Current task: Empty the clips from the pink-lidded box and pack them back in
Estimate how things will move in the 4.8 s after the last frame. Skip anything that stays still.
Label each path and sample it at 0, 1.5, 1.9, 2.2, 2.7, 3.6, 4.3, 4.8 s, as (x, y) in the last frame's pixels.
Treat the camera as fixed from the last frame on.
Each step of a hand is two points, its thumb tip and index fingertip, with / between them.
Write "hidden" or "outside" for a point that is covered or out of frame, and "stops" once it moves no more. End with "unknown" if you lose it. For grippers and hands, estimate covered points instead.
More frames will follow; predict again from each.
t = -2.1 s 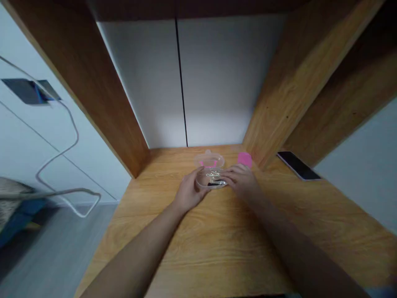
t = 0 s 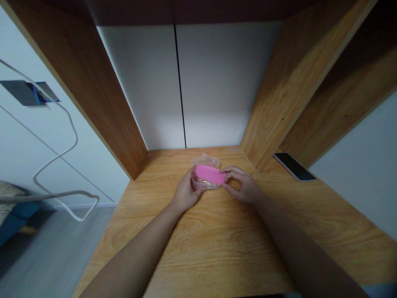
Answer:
left hand: (204, 189)/(198, 165) (203, 181)/(202, 168) (205, 182)/(201, 168) (206, 183)/(201, 168) (202, 184)/(197, 169) (202, 183)/(196, 168) (207, 188)/(203, 171) (206, 187)/(202, 170)
right hand: (225, 186)/(226, 184) (221, 185)/(208, 179) (217, 186)/(209, 177) (217, 186)/(209, 177) (229, 175)/(228, 173) (221, 180)/(221, 180) (220, 176)/(219, 176) (228, 171)/(223, 169)

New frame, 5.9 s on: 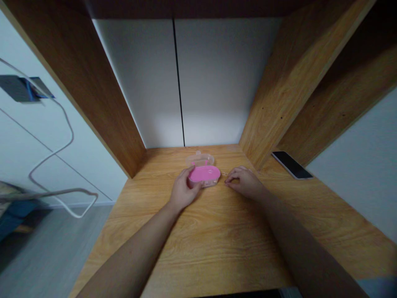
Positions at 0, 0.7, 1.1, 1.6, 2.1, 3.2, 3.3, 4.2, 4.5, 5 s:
small black ring clip: (226, 183) (225, 181) (224, 181) (223, 182) (223, 171) (213, 177) stops
right hand: (227, 184)/(227, 184) (231, 177)/(231, 178) (226, 178)/(226, 180) (224, 180)/(224, 181) (225, 169)/(223, 170) (233, 171)/(231, 171) (229, 172)/(228, 172) (225, 171)/(225, 172) stops

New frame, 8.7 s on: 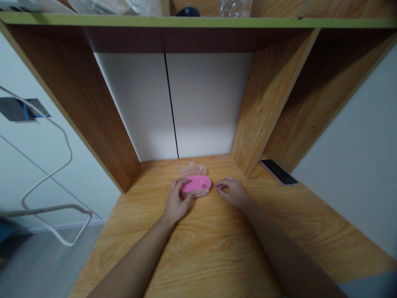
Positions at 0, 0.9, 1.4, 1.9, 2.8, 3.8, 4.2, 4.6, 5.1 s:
small silver ring clip: hidden hidden hidden hidden hidden (214, 193) (214, 194) (214, 195) (214, 184)

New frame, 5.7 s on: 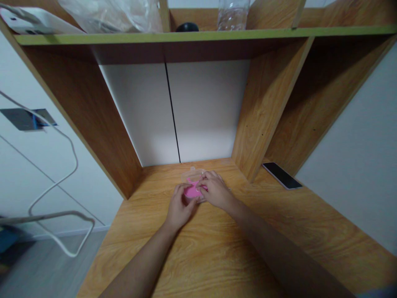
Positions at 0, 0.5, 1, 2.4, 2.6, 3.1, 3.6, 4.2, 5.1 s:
small silver ring clip: (206, 189) (197, 189) stops
small silver ring clip: hidden (228, 190) (228, 190) (227, 189) (227, 190) (227, 190) (228, 191) (216, 185) (212, 185)
right hand: (199, 188)/(196, 188) (235, 187)/(234, 189) (234, 188)/(232, 186) (227, 188)/(226, 189) (228, 188)/(228, 190) (229, 188)/(226, 190) (228, 189)/(228, 190) (218, 185)/(216, 186) (215, 188)/(211, 186)

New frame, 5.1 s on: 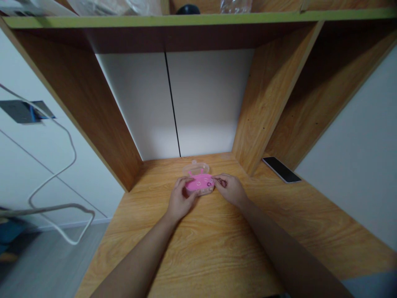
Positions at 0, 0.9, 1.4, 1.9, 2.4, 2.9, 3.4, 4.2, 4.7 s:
left hand: (198, 191)/(195, 180) (198, 191)/(189, 175) (197, 190)/(182, 171) (197, 191)/(187, 172) (201, 195)/(195, 177) stops
right hand: (215, 181)/(211, 179) (208, 193)/(211, 167) (207, 193)/(220, 162) (208, 190)/(206, 178) (208, 190)/(206, 181) (205, 193)/(207, 180) (205, 193)/(203, 173) stops

